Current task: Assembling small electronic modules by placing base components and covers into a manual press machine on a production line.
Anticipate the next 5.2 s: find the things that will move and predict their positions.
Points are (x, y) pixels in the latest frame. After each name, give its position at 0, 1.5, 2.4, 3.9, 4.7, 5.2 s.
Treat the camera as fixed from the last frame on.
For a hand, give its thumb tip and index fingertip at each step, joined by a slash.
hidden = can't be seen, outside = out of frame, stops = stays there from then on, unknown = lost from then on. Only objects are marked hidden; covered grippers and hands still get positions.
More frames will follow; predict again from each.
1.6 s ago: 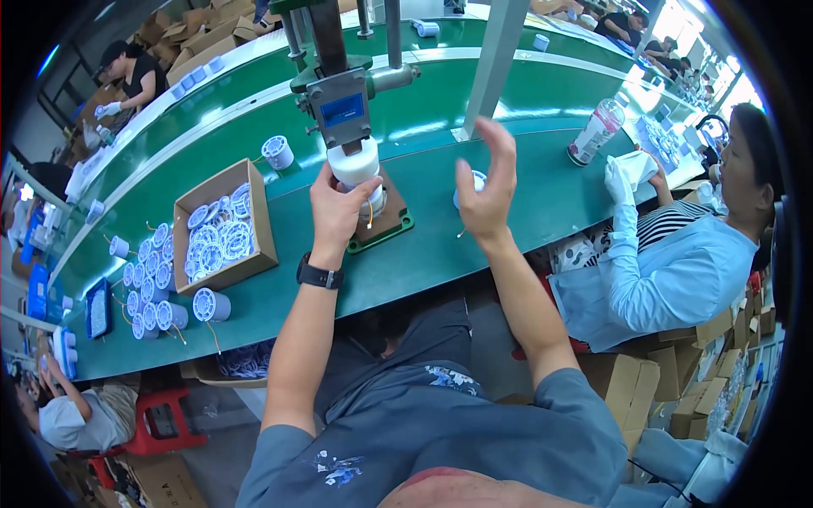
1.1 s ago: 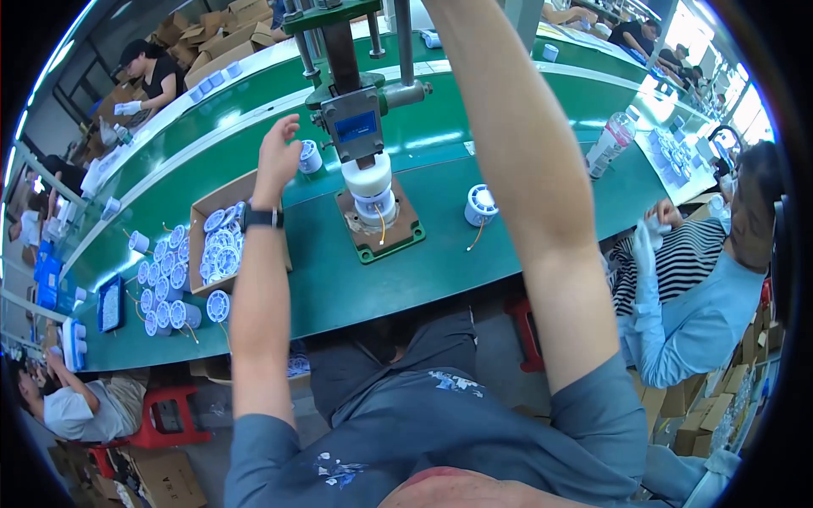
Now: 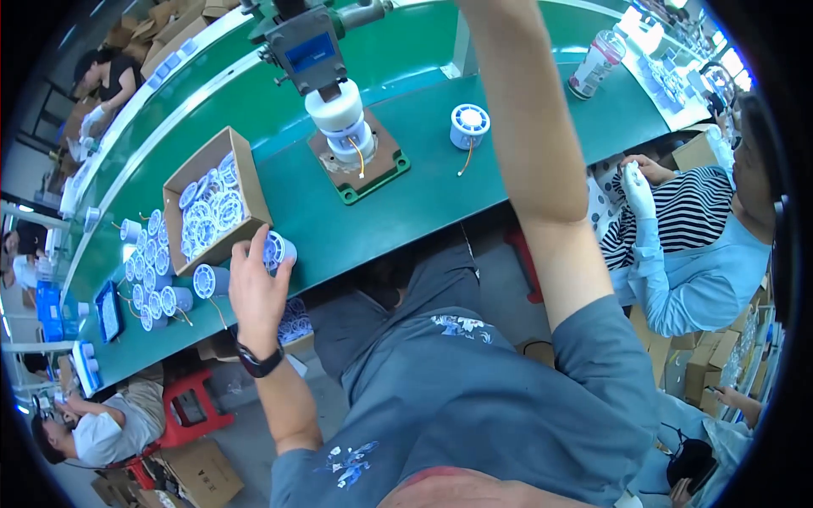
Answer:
lavender cylindrical module with wire: (277, 251) (288, 230) hidden (309, 220) stops
small white round cap: hidden hidden hidden (242, 280) (269, 242) (271, 240)
small white round cap: hidden hidden hidden hidden (375, 215) (345, 215)
left hand: (295, 262)/(272, 229) (318, 235)/(286, 209) (188, 235)/(183, 222) (260, 273)/(250, 270) (281, 246)/(270, 235) (282, 249)/(278, 238)

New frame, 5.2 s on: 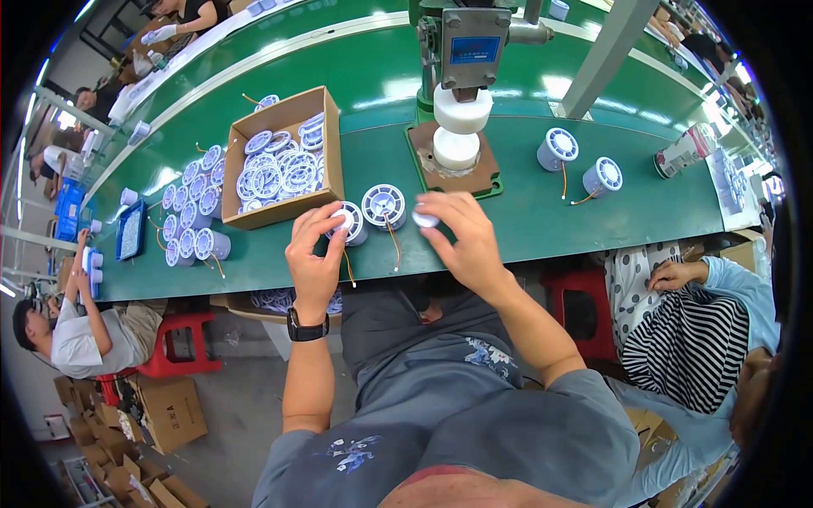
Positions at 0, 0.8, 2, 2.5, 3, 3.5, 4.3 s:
small white round cap: (426, 218) (385, 202) (402, 210) stops
lavender spoked ring cover: hidden hidden (314, 252) (314, 252) (310, 254) (310, 240) (344, 226)
lavender spoked ring cover: hidden hidden (321, 128) (474, 223) (462, 224) (467, 228) (469, 230)
left hand: (344, 231)/(343, 219) (356, 235)/(347, 216) (296, 266)/(296, 248) (321, 266)/(300, 235) (319, 275)/(296, 226) (330, 255)/(298, 216) (357, 248)/(333, 201)
right hand: (425, 229)/(420, 208) (391, 225)/(394, 205) (332, 140)/(323, 129) (497, 238)/(487, 231) (466, 241)/(472, 215) (476, 252)/(461, 226) (478, 254)/(460, 227)

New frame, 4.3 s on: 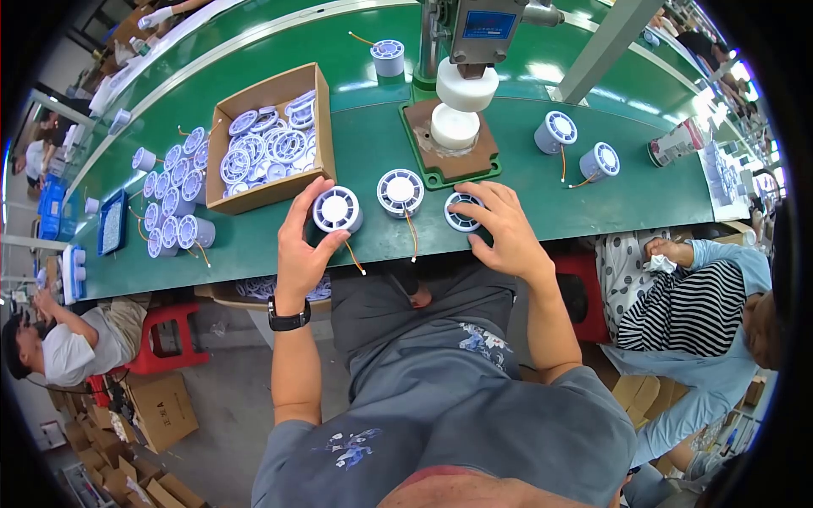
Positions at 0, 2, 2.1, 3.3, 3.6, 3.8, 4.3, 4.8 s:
lavender cylindrical module with wire: (400, 193) (444, 201) (447, 201) (453, 117) (458, 125) (458, 125) (458, 125) (453, 116)
small white round cap: (400, 189) (445, 200) (446, 200) hidden hidden hidden hidden hidden
lavender spoked ring cover: (464, 211) (443, 200) (444, 199) hidden hidden hidden hidden hidden
left hand: (348, 231)/(322, 182) (440, 238)/(411, 192) (446, 223)/(416, 178) (463, 125)/(431, 89) (324, 226)/(290, 189) (305, 221)/(287, 194) (344, 219)/(320, 177) (353, 218)/(330, 178)
right hand: (472, 235)/(455, 208) (435, 230)/(454, 168) (436, 229)/(456, 169) unknown

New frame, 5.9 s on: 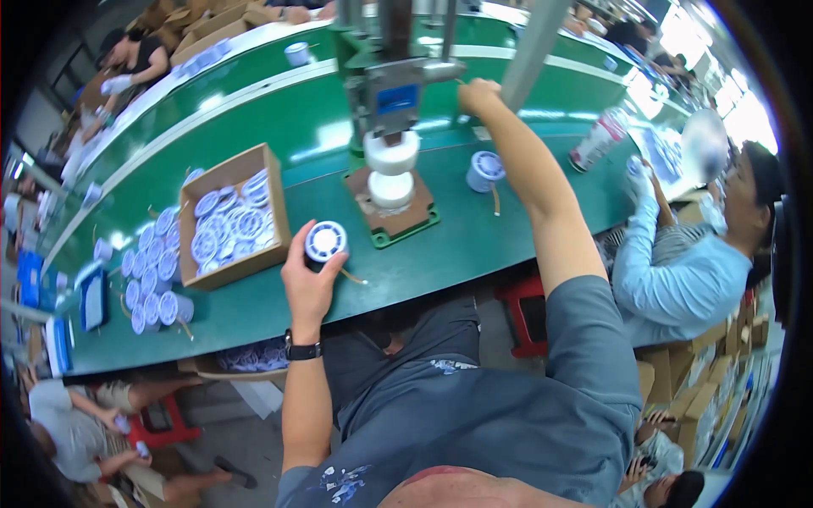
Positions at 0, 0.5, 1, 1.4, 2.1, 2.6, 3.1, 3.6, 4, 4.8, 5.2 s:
lavender cylindrical module with wire: (325, 243) (319, 248) (312, 240) (372, 175) (388, 181) (394, 186) (393, 179) (391, 176) (433, 164) (491, 165) (491, 165)
lavender cylindrical module with wire: hidden (487, 131) (302, 273) (299, 274) stops
lavender cylindrical module with wire: (194, 178) (194, 178) (194, 178) (194, 178) (194, 178) (194, 178) (194, 178) (194, 178) (207, 220) (240, 296) (250, 304)
small white round cap: (325, 240) (316, 246) (309, 239) hidden hidden hidden hidden hidden hidden hidden hidden
lavender spoked ring cover: (325, 240) (316, 246) (309, 239) (371, 172) hidden hidden hidden hidden hidden hidden hidden
left hand: (343, 253)/(315, 225) (342, 256)/(311, 228) (329, 245)/(282, 208) (392, 176)/(364, 151) (408, 198)/(363, 148) (410, 207)/(359, 149) (415, 201)/(365, 143) (402, 202)/(352, 150) (267, 127)/(253, 117) (254, 302)/(234, 260) (266, 310)/(231, 285)
right hand: (466, 96)/(465, 89) (489, 143)/(485, 95) (340, 276)/(319, 248) (447, 266)/(442, 248) unknown

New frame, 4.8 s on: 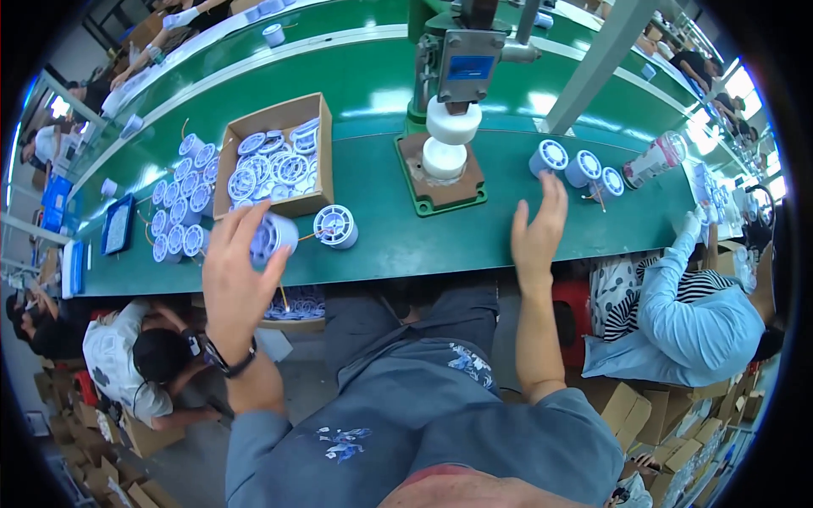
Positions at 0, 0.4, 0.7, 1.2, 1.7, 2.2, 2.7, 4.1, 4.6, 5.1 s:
lavender cylindrical module with wire: (335, 226) (332, 225) (374, 213) (373, 212) (372, 213) (357, 217) stops
lavender cylindrical module with wire: (271, 237) (275, 251) (302, 238) (318, 232) stops
small white round cap: hidden hidden hidden hidden hidden hidden hidden hidden (293, 252) (296, 227)
small white round cap: hidden hidden hidden hidden hidden hidden hidden (452, 180) (448, 218) (373, 203)
left hand: (284, 247)/(271, 201) (294, 257)/(263, 226) (316, 249)/(294, 216) (325, 244)/(321, 213) (353, 239)/(352, 207) (287, 196)/(279, 172) (281, 173)/(280, 171) (268, 155)/(271, 149) (315, 256)/(302, 235) (308, 234)/(295, 216)
right hand: (521, 205)/(535, 174) (340, 248)/(327, 214) (381, 240)/(367, 208) (378, 238)/(369, 221) (386, 251)/(372, 235) (353, 210)/(336, 178) (284, 120)/(290, 121) (428, 200)/(419, 181) (435, 232)/(431, 216) (367, 223)/(367, 207)

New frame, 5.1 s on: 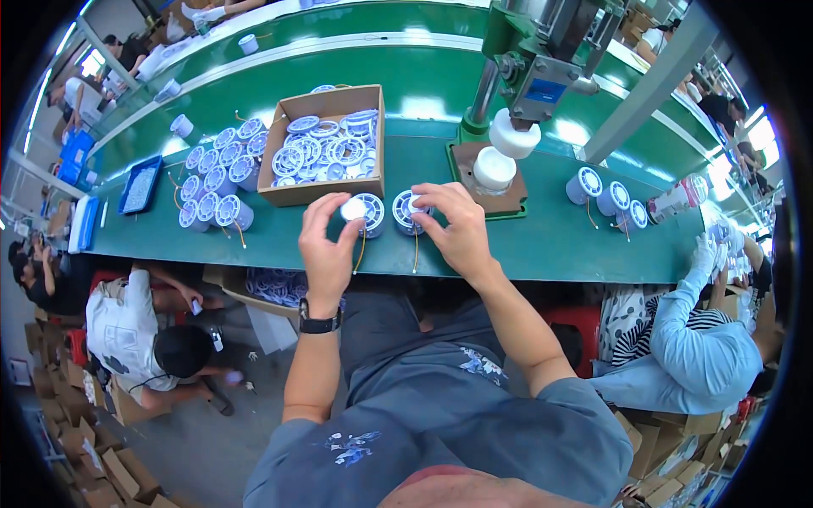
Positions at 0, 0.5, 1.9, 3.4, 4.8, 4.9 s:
lavender cylindrical module with wire: (182, 126) (182, 126) (182, 126) (216, 87) (232, 208) (232, 208)
lavender cylindrical module with wire: (324, 89) (324, 89) (324, 89) (373, 50) (258, 210) (258, 210)
small white round cap: (353, 210) (366, 211) (372, 209) stops
left hand: (354, 221)/(345, 201) (376, 220)/(366, 200) (378, 224)/(361, 188) (219, 93)/(214, 82) (338, 191)/(336, 170) (334, 162)/(332, 148)
right hand: (417, 219)/(421, 204) (420, 219)/(422, 207) (422, 226)/(425, 207) (373, 63)/(389, 52) (412, 227)/(420, 182) (408, 229)/(416, 178)

